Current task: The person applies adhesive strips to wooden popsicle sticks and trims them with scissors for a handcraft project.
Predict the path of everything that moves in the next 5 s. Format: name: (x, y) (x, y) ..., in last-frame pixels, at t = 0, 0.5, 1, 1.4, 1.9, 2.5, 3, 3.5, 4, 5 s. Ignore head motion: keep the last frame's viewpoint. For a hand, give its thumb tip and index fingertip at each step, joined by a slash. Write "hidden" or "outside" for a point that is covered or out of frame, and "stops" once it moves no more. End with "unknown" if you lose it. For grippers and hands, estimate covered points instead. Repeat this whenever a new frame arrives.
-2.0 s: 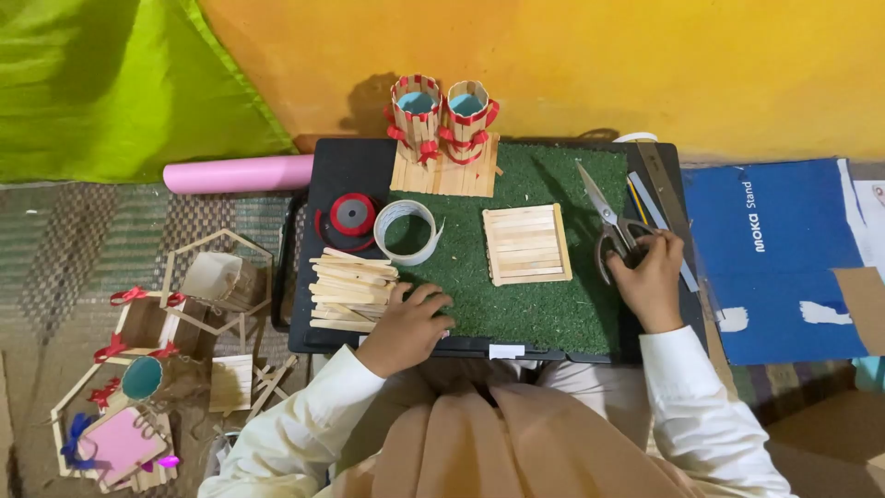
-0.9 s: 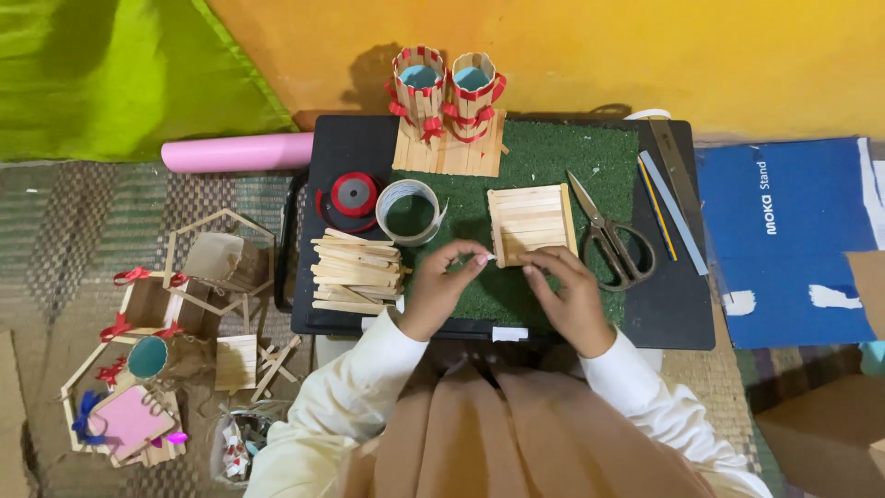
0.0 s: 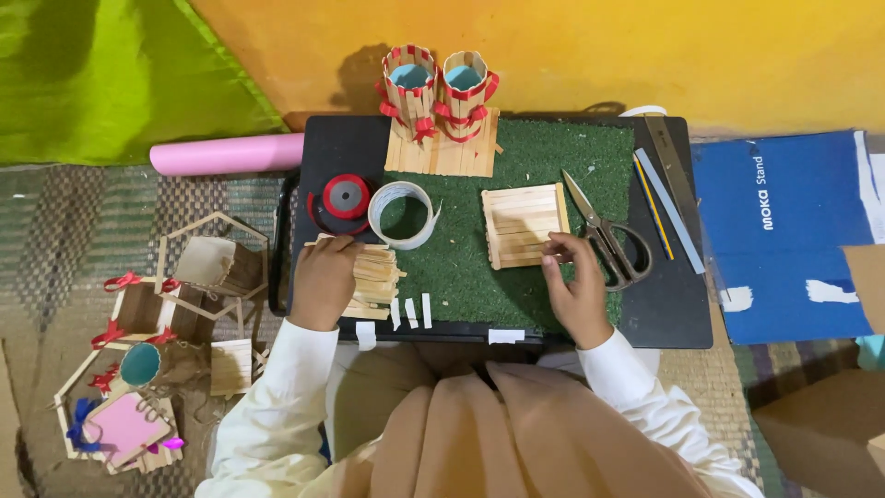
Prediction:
wooden popsicle stick: hidden hidden (439, 248) (506, 272) (502, 261) stops
wooden popsicle stick: hidden hidden hidden (496, 276) (496, 269) (499, 252) (496, 251) (496, 255) (500, 257) (493, 252)
wooden popsicle stick: hidden hidden (453, 271) (479, 274) (513, 277) stops
left hand: (346, 264)/(364, 250) (346, 262)/(358, 255) (441, 245)/(442, 230) (516, 262)/(514, 248) (504, 295)/(501, 259) (506, 252)/(517, 260) (502, 260)/(511, 229) (504, 262)/(513, 234) (504, 267)/(513, 239) (499, 257)/(510, 238)
right hand: (548, 255)/(550, 235) (543, 249)/(545, 232) (536, 239)/(534, 230) (515, 236)/(532, 199) (512, 237)/(529, 200) (519, 239)/(545, 200) (541, 226)/(539, 223) (544, 232)/(540, 218) (546, 233)/(566, 201) (531, 229)/(536, 211)

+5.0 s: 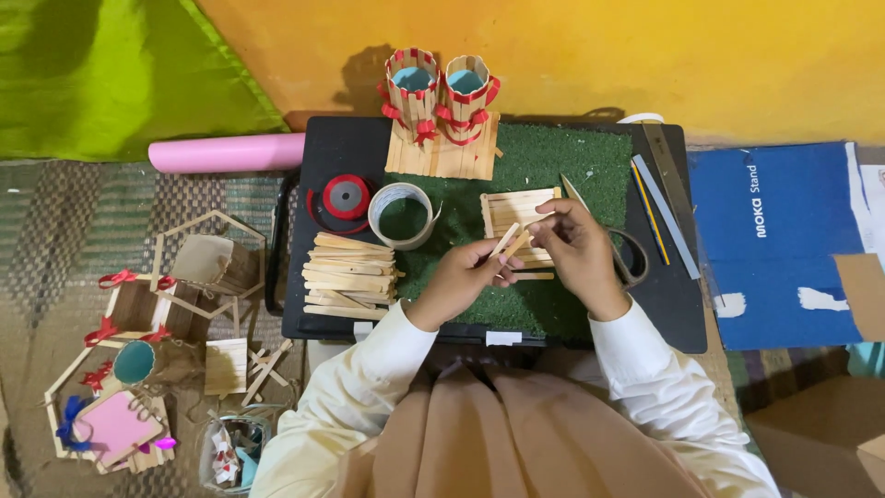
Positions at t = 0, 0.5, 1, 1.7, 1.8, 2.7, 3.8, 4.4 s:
large metal scissors: (599, 234) (599, 234) (599, 234) (599, 234) (599, 234) (599, 234) (571, 280) (547, 279)
wooden popsicle stick: (507, 255) (473, 236) (466, 242) (460, 247) (460, 247) (460, 247) hidden hidden
wooden popsicle stick: (496, 252) (463, 232) (459, 238) (450, 247) (450, 247) (450, 247) hidden hidden
small white adhesive piece: (532, 228) (494, 213) (487, 224) (486, 223) (486, 223) (486, 223) hidden hidden
white adhesive strip: (426, 316) (426, 316) (426, 316) (426, 316) (427, 319) (490, 266) (498, 198) (495, 208)
left hand: (502, 257)/(514, 238) (468, 239)/(476, 228) (469, 254)/(462, 218) (410, 251)/(415, 234) (417, 257)/(423, 243) (484, 276)/(487, 276) (495, 203)/(499, 206) (497, 212)/(500, 216)
right hand: (535, 229)/(540, 211) (543, 223)/(539, 202) (466, 305)/(462, 294) (427, 299)/(427, 293) (430, 299)/(432, 295) (499, 261)/(502, 256) (579, 335)/(565, 300) (561, 332)/(537, 286)

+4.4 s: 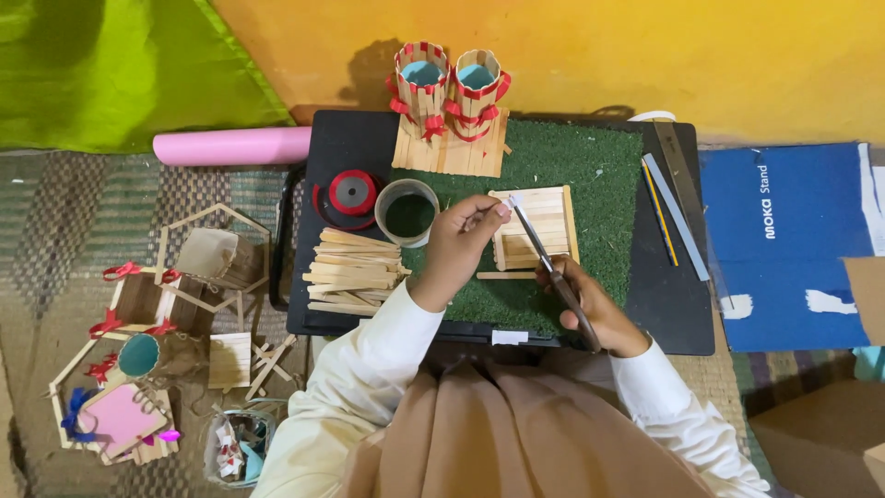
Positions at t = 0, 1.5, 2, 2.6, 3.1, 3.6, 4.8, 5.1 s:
large metal scissors: (556, 277) (556, 278) (574, 251) (557, 216) (563, 218) (556, 271) (557, 269) (556, 278)
white adhesive strip: (506, 205) (473, 176) (508, 213) (516, 218) (522, 222) (509, 196) (468, 160) (487, 170)
left hand: (508, 208)/(510, 213) (496, 217)/(478, 172) (505, 222)/(507, 212) (528, 239)/(514, 201) (515, 226)/(513, 225) (501, 202)/(495, 204) (491, 218)/(465, 159) (501, 232)/(482, 167)
right hand: (570, 330)/(545, 284) (546, 334)/(573, 279) (561, 286)/(567, 262) (529, 227)/(536, 231) (534, 231)/(544, 217) (550, 319)/(546, 281) (541, 321)/(574, 276) (540, 324)/(572, 279)

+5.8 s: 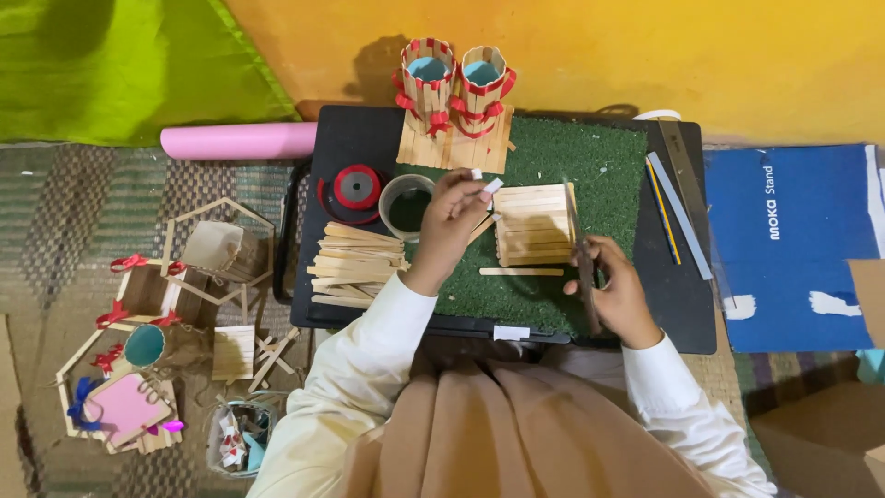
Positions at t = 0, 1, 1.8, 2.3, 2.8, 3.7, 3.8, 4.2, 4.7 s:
large metal scissors: (582, 260) (565, 217) (556, 268) (555, 267) (562, 272) (556, 280) (570, 271) (611, 245) (618, 241)
white adhesive strip: (492, 187) (533, 221) (517, 203) (515, 209) (483, 156) (480, 155) (480, 157) (458, 168) (443, 180)
left hand: (489, 206)/(468, 169) (524, 227)/(524, 223) (514, 207)/(510, 209) (516, 213)/(513, 209) (493, 202)/(480, 157) (507, 223)/(506, 170) (502, 215)/(496, 163) (478, 217)/(475, 169) (460, 249)/(443, 184)
right hand: (536, 301)/(556, 268) (536, 224)/(541, 221) (543, 309)/(546, 274) (541, 310)/(548, 277) (545, 324)/(577, 282) (550, 320)/(571, 284) (555, 308)/(583, 277) (591, 268)/(622, 260) (610, 256)/(639, 252)

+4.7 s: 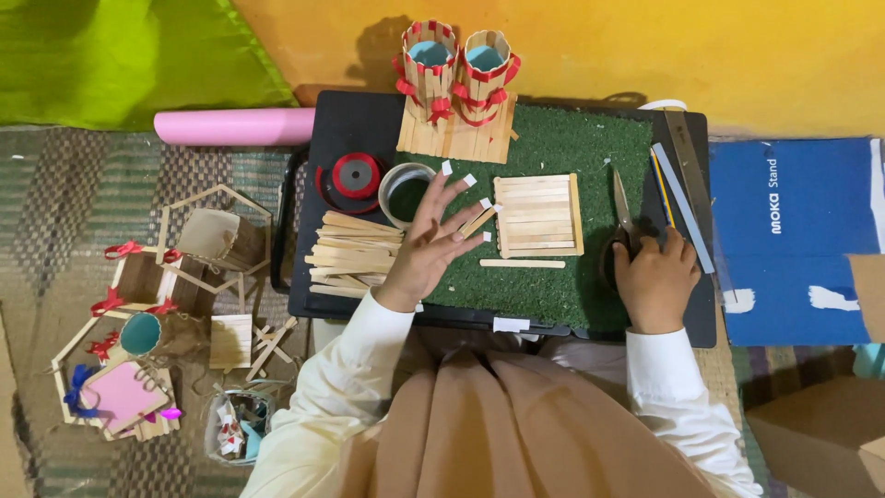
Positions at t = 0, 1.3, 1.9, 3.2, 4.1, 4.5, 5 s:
wooden popsicle stick: (472, 231) hidden hidden (516, 245) (521, 245) (523, 246) (515, 262)
left hand: (463, 239)/(447, 171) (482, 220)/(519, 172) (511, 235)/(498, 162) (514, 242)/(500, 167) (521, 248)/(505, 178) (525, 253)/(499, 184) (525, 260)/(490, 192)
right hand: (616, 248)/(645, 245) (542, 228)/(560, 211) (541, 228)/(575, 194) (544, 234)/(586, 205) (548, 233)/(584, 210) (547, 237)/(584, 215) (542, 238)/(604, 214)

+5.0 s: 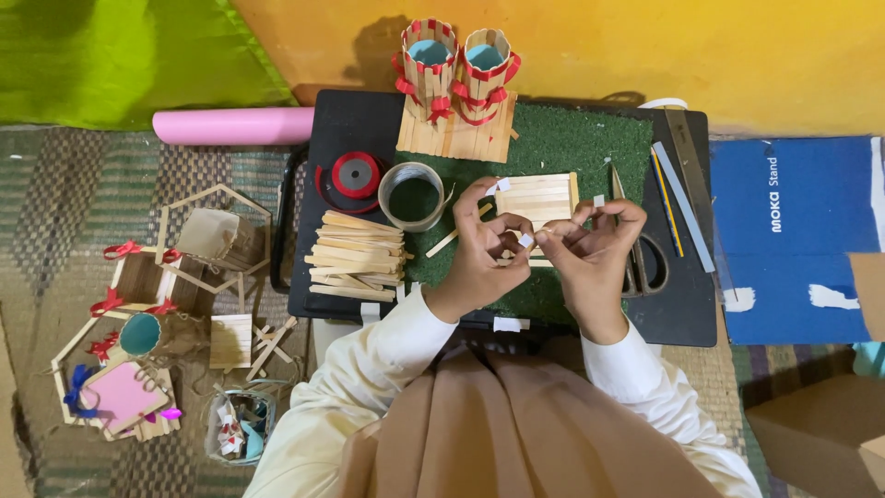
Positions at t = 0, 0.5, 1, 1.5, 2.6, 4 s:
wooden popsicle stick: (514, 259) (518, 263) (526, 249) (520, 265) (494, 191) (498, 219)
left hand: (525, 256)/(489, 188) (528, 256)/(495, 182) (525, 252)/(489, 179) (529, 261)/(497, 188) (512, 202)/(444, 145) (527, 218)/(468, 183)
right hand: (542, 234)/(605, 209) (548, 229)/(616, 202) (563, 221)/(628, 188) (561, 235)/(632, 184) (564, 219)/(589, 183) (552, 220)/(559, 228)

